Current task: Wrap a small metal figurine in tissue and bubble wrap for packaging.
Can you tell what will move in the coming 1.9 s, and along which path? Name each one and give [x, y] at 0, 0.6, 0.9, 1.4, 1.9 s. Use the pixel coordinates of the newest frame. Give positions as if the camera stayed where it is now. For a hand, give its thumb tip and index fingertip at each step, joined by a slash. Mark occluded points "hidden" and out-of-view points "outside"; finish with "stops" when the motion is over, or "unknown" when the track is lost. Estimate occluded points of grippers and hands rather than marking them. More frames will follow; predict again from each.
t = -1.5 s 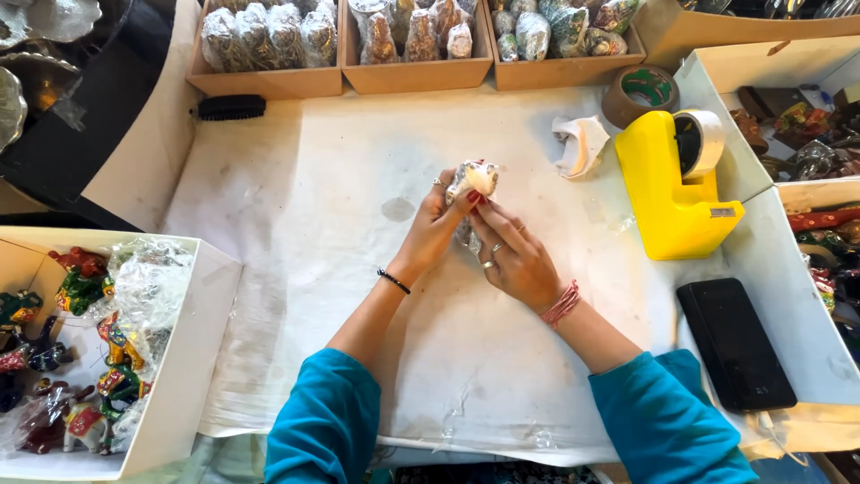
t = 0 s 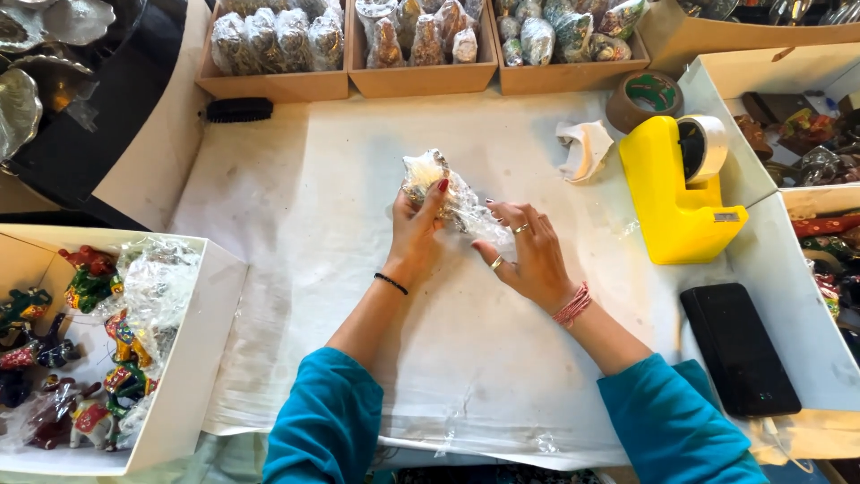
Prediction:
figurine in bubble wrap: [446, 196] [445, 196] [460, 202] [467, 211] [460, 204]
strip of clear tape: hidden hidden hidden [754, 187] [719, 181]
left hand: [439, 184]/[436, 173] [441, 187]/[436, 177] [462, 198]/[453, 179] [467, 200]/[463, 182] [455, 197]/[450, 180]
right hand: [481, 238]/[492, 208] [478, 260]/[498, 256] [500, 223]/[508, 202] [782, 160]/[781, 177] [724, 193]/[730, 194]

